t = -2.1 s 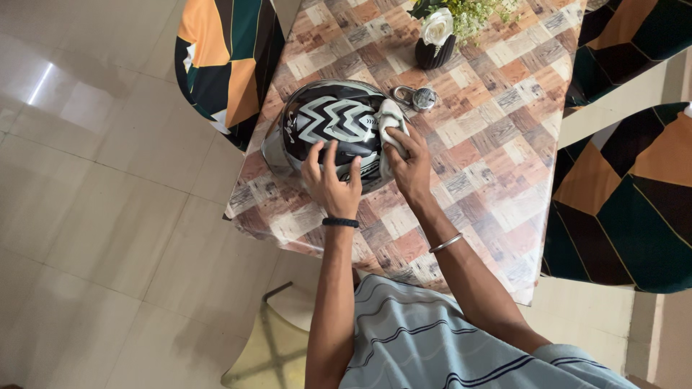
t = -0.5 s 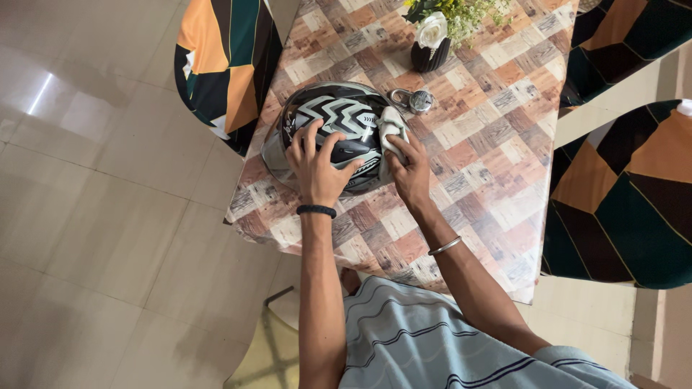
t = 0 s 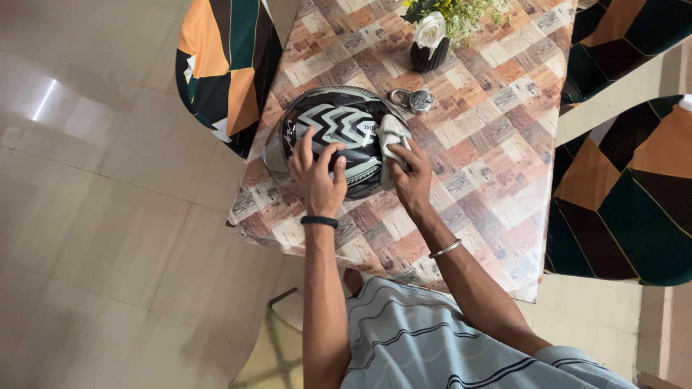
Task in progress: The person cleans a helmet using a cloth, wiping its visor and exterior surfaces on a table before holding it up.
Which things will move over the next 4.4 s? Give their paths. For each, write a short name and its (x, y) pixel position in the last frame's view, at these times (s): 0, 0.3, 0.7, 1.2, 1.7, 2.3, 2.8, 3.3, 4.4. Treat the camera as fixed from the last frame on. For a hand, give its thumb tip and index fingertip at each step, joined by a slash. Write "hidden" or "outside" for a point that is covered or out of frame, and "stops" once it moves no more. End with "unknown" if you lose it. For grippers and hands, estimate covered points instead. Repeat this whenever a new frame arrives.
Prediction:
left hand: (345, 157)/(342, 151) (348, 156)/(343, 153) (351, 158)/(341, 150) (362, 159)/(320, 116) (358, 152)/(320, 119) (349, 151)/(318, 120) (362, 161)/(319, 122) (355, 155)/(320, 122) (352, 172)/(320, 144)

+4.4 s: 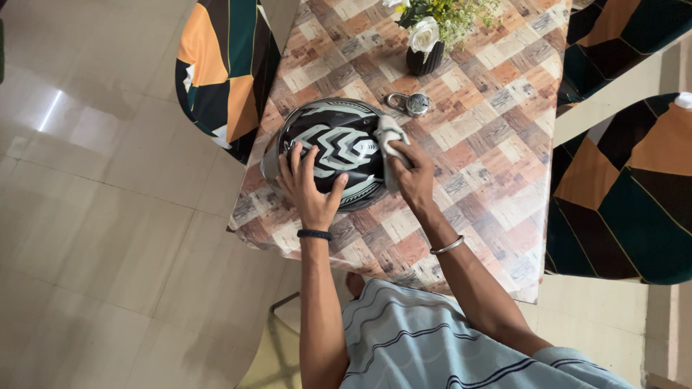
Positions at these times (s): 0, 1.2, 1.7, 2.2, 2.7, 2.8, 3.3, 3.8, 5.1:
black and grey patterned motorcycle helmet: (330, 155) (323, 168) (323, 165) (324, 163) (324, 161) (324, 161) (324, 160) (325, 161) (330, 179)
white cleaning cloth: (391, 142) (383, 143) (386, 141) (387, 140) (388, 138) (389, 138) (388, 138) (388, 141) (376, 133)
left hand: (348, 174)/(317, 148) (316, 194)/(302, 159) (327, 191)/(296, 146) (331, 189)/(298, 146) (335, 185)/(304, 151) (335, 185)/(304, 152) (328, 178)/(304, 151) (335, 163)/(288, 146) (344, 205)/(286, 188)
right hand: (393, 158)/(392, 144) (381, 155)/(383, 140) (387, 153)/(385, 142) (387, 151)/(387, 140) (387, 148)/(387, 137) (388, 150)/(388, 139) (387, 149)/(388, 138) (387, 154)/(388, 144) (375, 144)/(377, 132)

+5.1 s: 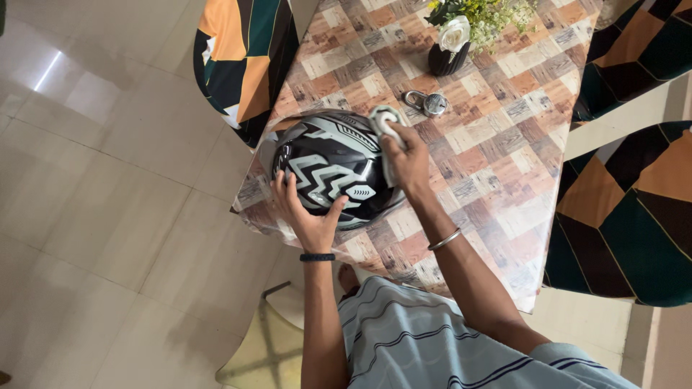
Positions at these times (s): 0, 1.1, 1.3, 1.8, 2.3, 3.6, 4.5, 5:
black and grey patterned motorcycle helmet: (335, 169) (326, 190) (331, 190) (343, 181) (341, 188) (339, 184) (334, 183) (333, 187)
white cleaning cloth: (387, 126) (388, 149) (390, 147) (399, 133) (365, 155) (381, 136) (348, 142) (375, 135)
left hand: (348, 197)/(290, 174) (280, 217)/(255, 215) (286, 227)/(264, 218) (300, 223)/(283, 212) (355, 182)/(348, 163) (339, 164)/(323, 147) (335, 169)/(317, 149) (323, 175)/(313, 152)
right hand: (384, 138)/(388, 126) (393, 155)/(384, 152) (395, 152)/(388, 148) (400, 147)/(401, 134) (368, 178)/(365, 161) (377, 152)/(377, 143) (346, 166)/(343, 150) (373, 150)/(373, 140)

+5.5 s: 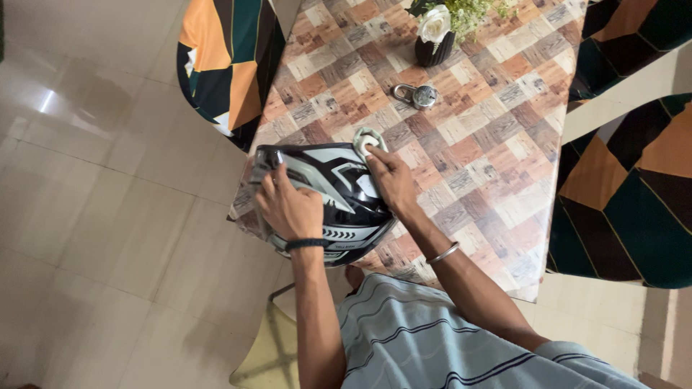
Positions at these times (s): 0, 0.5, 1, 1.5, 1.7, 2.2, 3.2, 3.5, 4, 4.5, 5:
black and grey patterned motorcycle helmet: (324, 203) (315, 211) (323, 199) (347, 159) (345, 159) (337, 162) (333, 161) (328, 161) (318, 167) (330, 165) (362, 152)
white cleaning cloth: (369, 144) (351, 156) (373, 147) (354, 158) (402, 134) (364, 153) (402, 138) (360, 155) (374, 160) (387, 149) (406, 137)
left hand: (296, 191)/(283, 166) (326, 152)/(312, 154) (333, 148)/(315, 173) (329, 124)/(319, 144) (327, 130)/(319, 148) (339, 137)/(337, 146) (335, 150)/(325, 146) (326, 152)/(318, 146) (310, 153)/(315, 150) (322, 150)/(313, 163) (327, 150)/(332, 162)
right hand: (371, 158)/(369, 148) (355, 175)/(355, 162) (373, 165)/(373, 151) (366, 187)/(361, 178) (406, 163)/(399, 148) (359, 182)/(364, 168) (395, 151)/(398, 136) (360, 183)/(357, 170) (368, 178)/(366, 170) (384, 169)/(382, 164) (401, 158)/(401, 151)

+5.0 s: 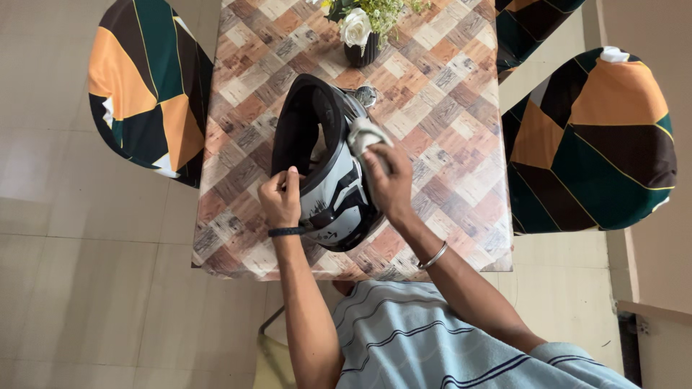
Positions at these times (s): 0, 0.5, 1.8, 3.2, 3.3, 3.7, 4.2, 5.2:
black and grey patterned motorcycle helmet: (328, 162) (323, 160) (417, 147) (462, 143) (461, 141) (455, 145) (460, 145) (459, 152)
white cleaning cloth: (368, 138) (351, 153) (441, 141) (512, 140) (519, 137) (478, 136) (473, 143) (518, 132)
left hand: (292, 167)/(301, 177) (317, 144)/(314, 158) (421, 135)/(402, 144) (441, 118)/(435, 134) (450, 125)/(435, 138) (449, 135)/(428, 139) (450, 132)/(445, 128) (456, 145)/(446, 148)
right hand: (367, 160)/(365, 153) (349, 176)/(353, 169) (429, 165)/(436, 155) (500, 153)/(500, 146) (505, 152)/(509, 143) (467, 156)/(466, 152) (463, 164)/(465, 156) (509, 148)/(507, 143)

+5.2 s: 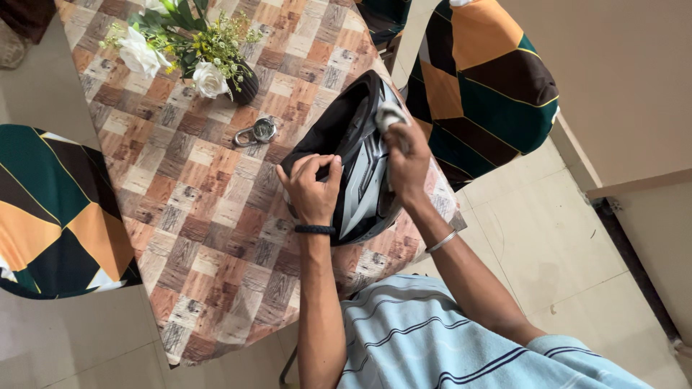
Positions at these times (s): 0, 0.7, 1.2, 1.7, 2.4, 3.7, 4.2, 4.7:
black and grey patterned motorcycle helmet: (346, 162) (348, 164) (348, 166) (346, 165) (331, 159) (335, 181) (327, 179) (333, 177)
white cleaning cloth: (390, 119) (390, 125) (363, 148) (403, 127) (362, 153) (381, 120) (353, 124) (336, 153)
left hand: (338, 158)/(333, 163) (340, 164)/(334, 167) (332, 168)/(327, 170) (335, 170)/(328, 171) (311, 162)/(307, 171) (323, 157)/(308, 166) (317, 158)/(302, 167) (308, 156)/(299, 162)
right hand: (390, 136)/(386, 132) (385, 138)/(395, 139) (361, 166)/(369, 148) (396, 129)/(410, 119) (360, 166)/(366, 149) (381, 136)/(391, 113) (356, 145)/(357, 123) (333, 176)/(329, 157)

